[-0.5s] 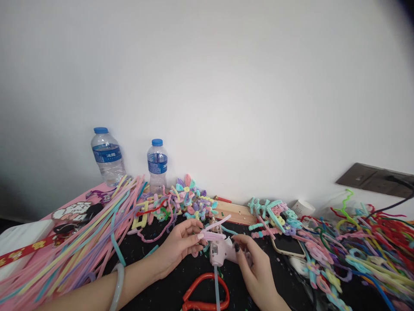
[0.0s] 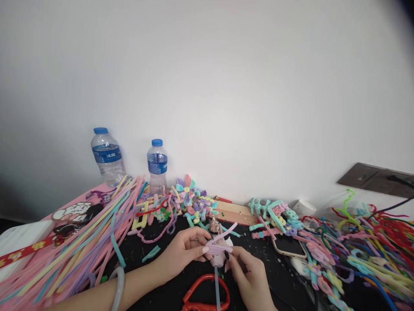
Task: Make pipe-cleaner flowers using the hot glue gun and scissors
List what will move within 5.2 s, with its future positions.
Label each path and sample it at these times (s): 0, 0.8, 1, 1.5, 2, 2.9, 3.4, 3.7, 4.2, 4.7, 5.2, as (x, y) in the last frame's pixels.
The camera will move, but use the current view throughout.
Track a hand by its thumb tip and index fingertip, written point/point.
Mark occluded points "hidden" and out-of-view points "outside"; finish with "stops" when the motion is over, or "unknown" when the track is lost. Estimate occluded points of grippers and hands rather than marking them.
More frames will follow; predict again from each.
folded light pink pipe cleaner: (218, 247) (219, 247) (219, 247) (219, 248) (219, 249) (218, 251) (218, 250) (218, 250) (218, 250) (217, 241) (215, 238)
left hand: (211, 248)/(211, 240) (212, 252)/(217, 246) (212, 252)/(217, 247) (213, 253)/(217, 250) (214, 254)/(218, 251) (214, 256)/(218, 254) (214, 255)/(218, 253) (214, 254)/(218, 253) (214, 255)/(218, 252) (209, 243)/(212, 240) (207, 239)/(209, 235)
right hand: (228, 254)/(225, 265) (224, 251)/(221, 264) (224, 251)/(221, 265) (224, 251)/(221, 264) (223, 251)/(220, 262) (226, 250)/(228, 238) (228, 251)/(235, 231) (226, 253)/(228, 245) (226, 253)/(227, 253) (247, 247)/(238, 238) (241, 250)/(232, 263)

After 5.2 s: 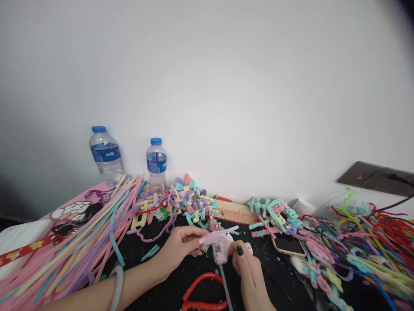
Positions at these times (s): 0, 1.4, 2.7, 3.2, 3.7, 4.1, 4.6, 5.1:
pink hot glue gun: (223, 248) (224, 247) (216, 255) (216, 256) (216, 256) (216, 256) (216, 256) (229, 248)
folded light pink pipe cleaner: (215, 237) (217, 237) (214, 237) (212, 232) (206, 222) (205, 221) (205, 221) (201, 215)
left hand: (206, 238)/(209, 234) (207, 239)/(209, 235) (206, 238)/(208, 234) (204, 234)/(207, 231) (199, 226)/(201, 223) (199, 225)/(200, 221) (198, 226)/(199, 221) (195, 221)/(196, 215)
right hand: (241, 249)/(231, 262) (221, 258)/(226, 245) (232, 255)/(228, 259) (238, 246)/(236, 257) (257, 237)/(245, 252) (241, 244)/(238, 244) (234, 265)/(225, 247) (236, 253)/(229, 240)

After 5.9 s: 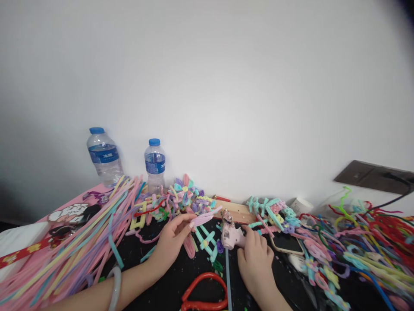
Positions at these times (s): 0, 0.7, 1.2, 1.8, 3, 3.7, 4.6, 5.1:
pink hot glue gun: (230, 234) (231, 234) (231, 234) (231, 234) (248, 238) (235, 246) stops
folded light pink pipe cleaner: (202, 219) (213, 247) (213, 250) (211, 239) (202, 225) (202, 229) stops
left hand: (194, 223)/(197, 218) (204, 243)/(211, 244) (207, 249)/(213, 247) (204, 237)/(207, 237) (198, 226)/(200, 222) (200, 228)/(203, 226) stops
right hand: (246, 246)/(242, 229) (227, 253)/(220, 243) (226, 255)/(216, 244) (241, 245)/(234, 233) (238, 241)/(235, 233) (228, 250)/(228, 255) (227, 251)/(228, 257) (226, 251)/(225, 254)

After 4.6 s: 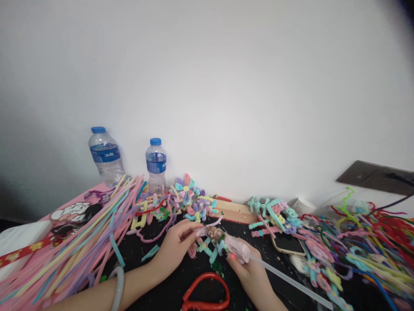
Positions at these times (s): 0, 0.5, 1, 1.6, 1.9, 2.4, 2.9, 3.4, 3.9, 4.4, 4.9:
pink hot glue gun: (235, 247) (233, 246) (231, 247) (232, 246) (234, 246) (243, 240) (237, 247) (237, 246) (239, 242) (235, 234) (230, 233)
folded light pink pipe cleaner: (202, 231) (202, 231) (202, 233) (202, 233) (202, 230) (202, 224) (202, 228) (202, 228) (202, 225) (201, 222) (213, 246)
left hand: (201, 231)/(204, 228) (202, 230)/(204, 228) (202, 233)/(205, 229) (202, 231)/(205, 229) (200, 229)/(203, 227) (198, 224)/(200, 220) (199, 228)/(203, 226) (198, 227)/(202, 224) (197, 225)/(200, 221) (195, 222)/(197, 218) (208, 243)/(211, 240)
right hand: (228, 251)/(230, 257) (228, 251)/(226, 254) (227, 252)/(226, 256) (227, 252)/(228, 257) (228, 249)/(229, 256) (236, 244)/(233, 242) (230, 250)/(231, 260) (230, 250)/(230, 257) (232, 247)/(233, 254) (240, 243)/(236, 234) (225, 260)/(222, 237)

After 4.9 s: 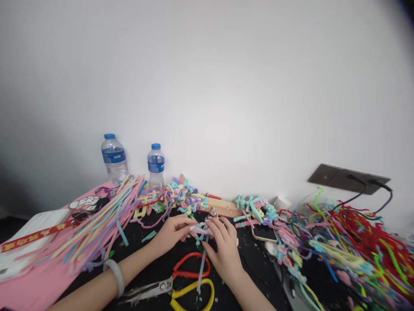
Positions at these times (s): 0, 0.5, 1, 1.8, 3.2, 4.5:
right hand: (208, 240)/(206, 223) (209, 237)/(206, 229) (210, 236)/(206, 230) (208, 238)/(203, 233) stops

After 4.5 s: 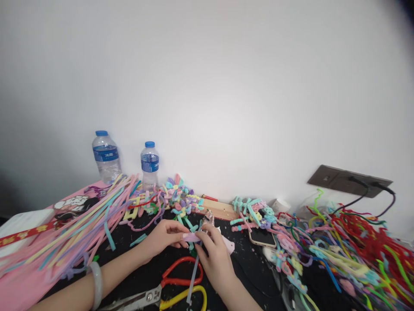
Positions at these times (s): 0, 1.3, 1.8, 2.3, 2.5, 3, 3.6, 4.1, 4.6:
pink hot glue gun: (208, 222) (208, 222) (208, 222) (208, 222) (208, 222) (208, 222) (208, 222) (208, 230) (209, 230)
folded light pink pipe cleaner: (191, 238) (191, 238) (191, 239) (191, 240) (191, 240) (192, 240) (193, 232) (185, 216) (184, 217)
left hand: (189, 234)/(189, 235) (191, 240)/(194, 236) (191, 242)/(196, 239) (190, 242)/(198, 238) (190, 243)/(198, 237) (191, 242)/(199, 239) (188, 232)/(194, 233) (181, 216)/(185, 216) (179, 213)/(180, 221)
right hand: (202, 244)/(194, 235) (202, 240)/(194, 235) (201, 240)/(195, 234) (201, 240)/(194, 235) (201, 241)/(194, 234) (202, 241)/(196, 232) (207, 240)/(202, 225) (217, 242)/(215, 218) (217, 239)/(215, 228)

